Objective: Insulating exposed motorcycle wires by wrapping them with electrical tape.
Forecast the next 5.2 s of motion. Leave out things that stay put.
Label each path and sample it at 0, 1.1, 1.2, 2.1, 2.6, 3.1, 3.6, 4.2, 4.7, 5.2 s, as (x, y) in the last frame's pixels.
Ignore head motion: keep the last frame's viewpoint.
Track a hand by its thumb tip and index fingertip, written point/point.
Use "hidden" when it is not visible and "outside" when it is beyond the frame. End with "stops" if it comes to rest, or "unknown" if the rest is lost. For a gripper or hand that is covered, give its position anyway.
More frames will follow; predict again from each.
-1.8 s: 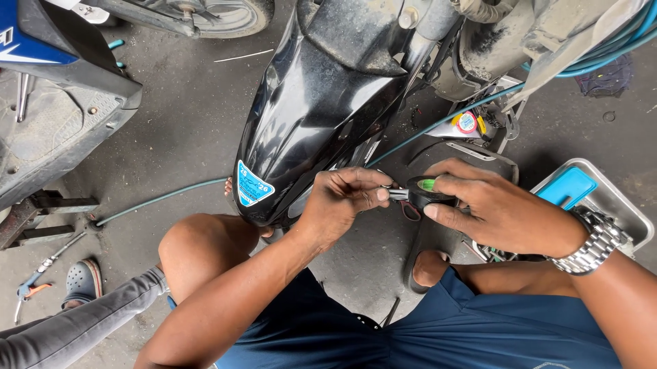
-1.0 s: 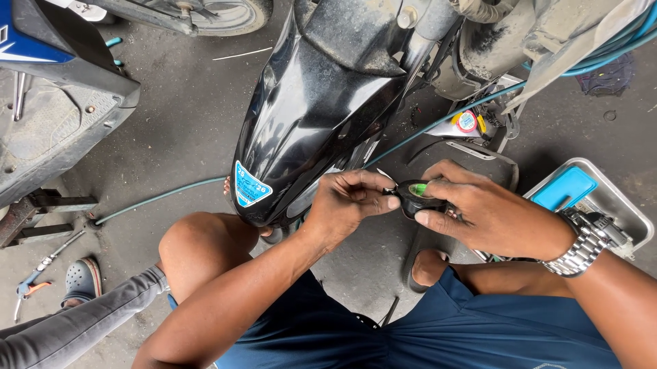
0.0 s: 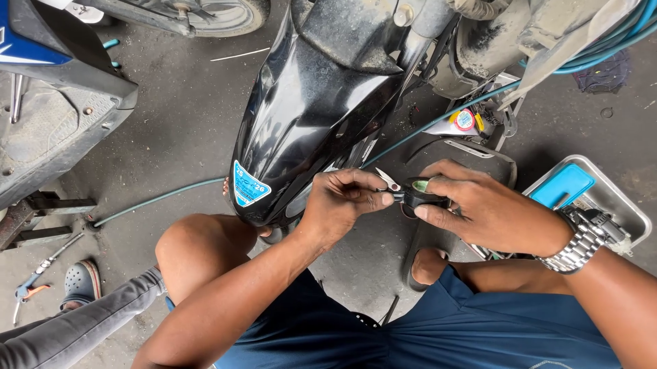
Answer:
right hand: (420, 213)/(424, 212) (420, 216)/(422, 213) (419, 216)/(417, 208) (423, 208)/(418, 202) (423, 211)/(418, 204) (419, 214)/(421, 207) (422, 210)/(421, 202) (419, 215)/(413, 204) (419, 219)/(413, 207) (427, 212)/(421, 205)

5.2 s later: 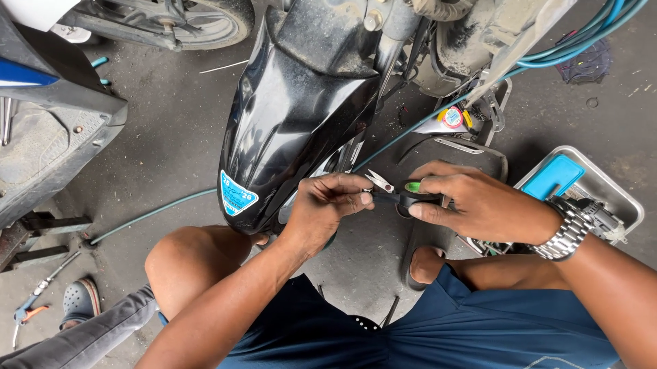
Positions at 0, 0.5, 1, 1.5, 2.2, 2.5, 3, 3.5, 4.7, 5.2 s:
left hand: (372, 204)/(370, 186) (380, 200)/(375, 184) (382, 198)/(378, 184) stops

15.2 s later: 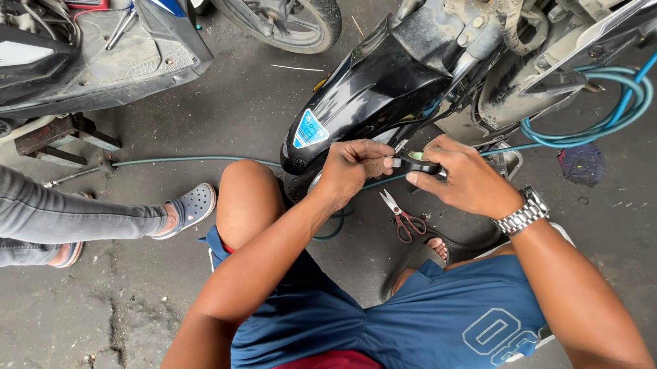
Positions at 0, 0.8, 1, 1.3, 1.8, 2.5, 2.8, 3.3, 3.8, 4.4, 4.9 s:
black electrical tape roll with green core: (419, 162) (428, 158) (426, 156) (425, 155) (421, 163) (426, 164) (428, 165) (438, 160) (433, 162) stops
right hand: (411, 175)/(428, 173) (418, 169)/(432, 175) (416, 167)/(432, 172) (417, 168)/(431, 171) (413, 173)/(426, 177) (418, 177)/(431, 179) (421, 177)/(428, 176) stops

